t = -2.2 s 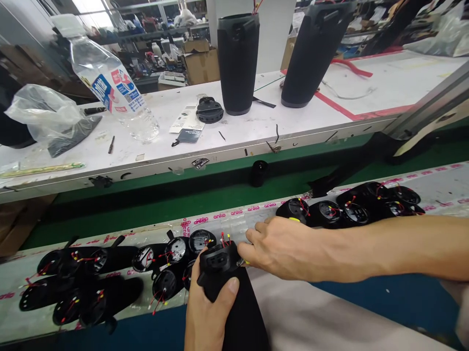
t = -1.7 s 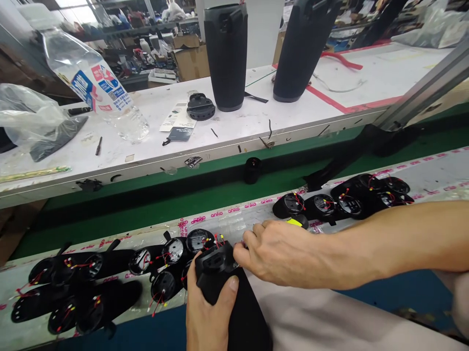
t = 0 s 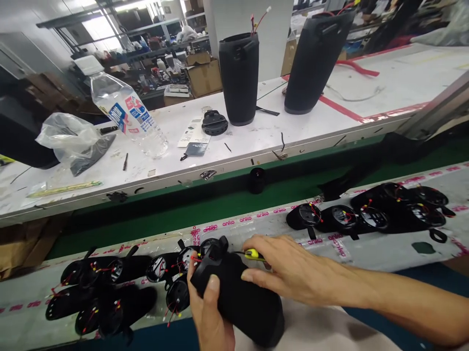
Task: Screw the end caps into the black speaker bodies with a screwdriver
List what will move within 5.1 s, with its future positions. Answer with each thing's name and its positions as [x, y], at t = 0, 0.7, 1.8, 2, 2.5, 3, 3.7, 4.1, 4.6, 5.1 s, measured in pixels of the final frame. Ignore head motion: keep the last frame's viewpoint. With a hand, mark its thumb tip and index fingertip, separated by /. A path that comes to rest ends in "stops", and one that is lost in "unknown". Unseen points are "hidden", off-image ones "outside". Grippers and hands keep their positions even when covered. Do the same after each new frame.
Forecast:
yellow and black utility knife: [258, 256] [272, 272] [263, 255] [270, 255] [261, 260] [266, 266] [264, 259] [266, 265] [263, 265] [283, 214]
black speaker body: [239, 294] [250, 299] [257, 304] [257, 305] [257, 305] [257, 306] [259, 305] [260, 306] [259, 304] [259, 274]
left hand: [208, 266]/[194, 255] [228, 269]/[209, 250] [248, 273]/[221, 246] [249, 272]/[222, 244] [249, 277]/[225, 248] [254, 275]/[228, 250] [254, 273]/[228, 248] [256, 272]/[229, 249] [253, 269]/[227, 249] [253, 250]/[231, 236]
right hand: [247, 279]/[245, 259] [266, 306]/[260, 273] [257, 260]/[264, 250] [266, 263]/[264, 253] [255, 268]/[266, 259] [261, 267]/[271, 261] [259, 269]/[266, 258] [261, 270]/[270, 259] [260, 267]/[265, 258] [272, 219]/[282, 227]

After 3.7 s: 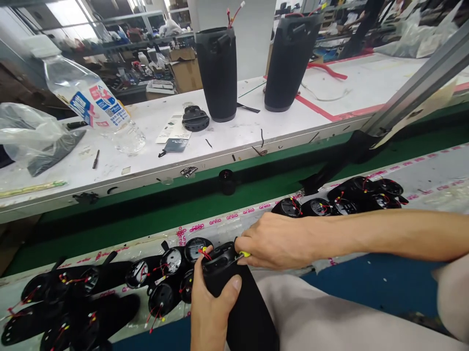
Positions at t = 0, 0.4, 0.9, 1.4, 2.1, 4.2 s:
yellow and black utility knife: [245, 254] [247, 259] [244, 260] [262, 209] [225, 181] [249, 254]
black speaker body: [240, 300] [241, 301] [241, 298] [243, 269] [221, 238] [217, 234]
black speaker body: [227, 181] [227, 181] [227, 181] [227, 181] [227, 181] [238, 289]
left hand: [235, 268]/[211, 247] [236, 268]/[211, 248] [235, 265]/[210, 248] [236, 247]/[215, 235] [224, 241]/[218, 225] [220, 269]/[219, 243]
right hand: [240, 264]/[248, 253] [242, 266]/[251, 254] [242, 262]/[247, 253] [251, 214]/[261, 221] [220, 191]/[221, 184] [248, 257]/[250, 251]

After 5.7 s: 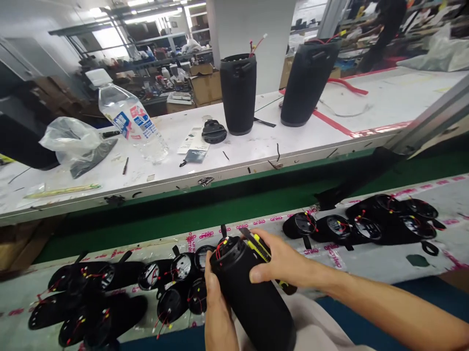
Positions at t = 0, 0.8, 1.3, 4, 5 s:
yellow and black utility knife: [265, 255] [259, 268] [255, 272] [262, 250] [261, 270]
black speaker body: [253, 295] [245, 308] [246, 312] hidden [253, 255]
black speaker body: [300, 225] [300, 225] [300, 225] hidden [248, 312]
left hand: [211, 271]/[207, 253] [234, 285]/[214, 254] [237, 282]/[215, 256] unknown
right hand: [248, 279]/[238, 240] [253, 277]/[261, 268] [252, 278]/[262, 267] [266, 258]/[264, 257] [265, 272]/[273, 264]

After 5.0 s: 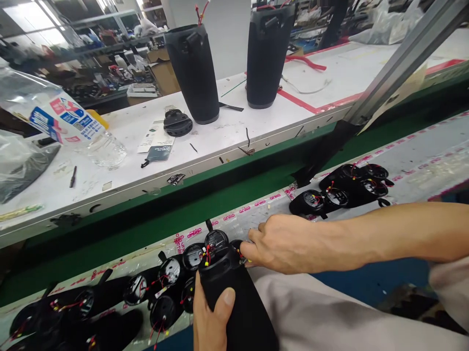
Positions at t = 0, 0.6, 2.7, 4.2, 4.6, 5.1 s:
right hand: [249, 262]/[256, 252] [239, 263]/[248, 251] [236, 265]/[247, 252] [237, 267]/[249, 257] stops

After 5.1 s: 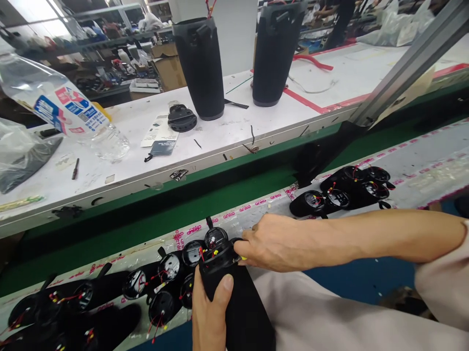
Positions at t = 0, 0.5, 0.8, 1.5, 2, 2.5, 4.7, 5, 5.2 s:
yellow and black utility knife: [243, 258] [243, 227] [241, 244] [241, 255] [241, 257] [242, 231] [236, 232] [235, 253] [232, 262]
black speaker body: [238, 297] [236, 295] [236, 298] [236, 300] [237, 302] [232, 298] hidden [228, 303] [226, 308]
left hand: [224, 269]/[211, 252] [209, 270]/[205, 250] [210, 272]/[206, 249] [219, 271]/[217, 250] [224, 271]/[209, 250] [198, 274]/[208, 255] unknown
right hand: [241, 264]/[250, 252] [233, 242]/[236, 239] [243, 253]/[238, 245] [239, 260]/[246, 250] [241, 262]/[250, 251] [233, 241]/[239, 240] [225, 249]/[228, 238] [234, 265]/[243, 257] [233, 271]/[242, 264]

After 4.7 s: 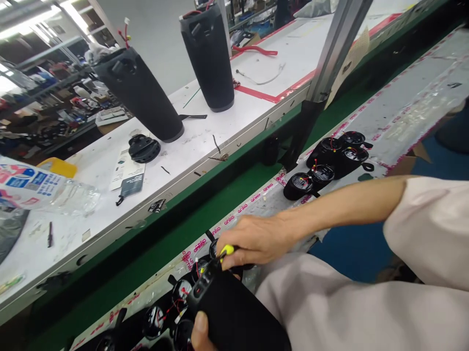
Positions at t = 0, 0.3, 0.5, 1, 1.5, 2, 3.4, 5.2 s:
yellow and black utility knife: [227, 251] [232, 271] [233, 281] [234, 279] [238, 276] [240, 278] [237, 273] [232, 263]
right hand: [218, 273]/[221, 259] [233, 285]/[242, 271] [235, 290]/[243, 278] [235, 276]/[240, 269] [237, 260]/[242, 262] [248, 256]/[247, 264] [232, 263]/[235, 262] [228, 276]/[232, 269]

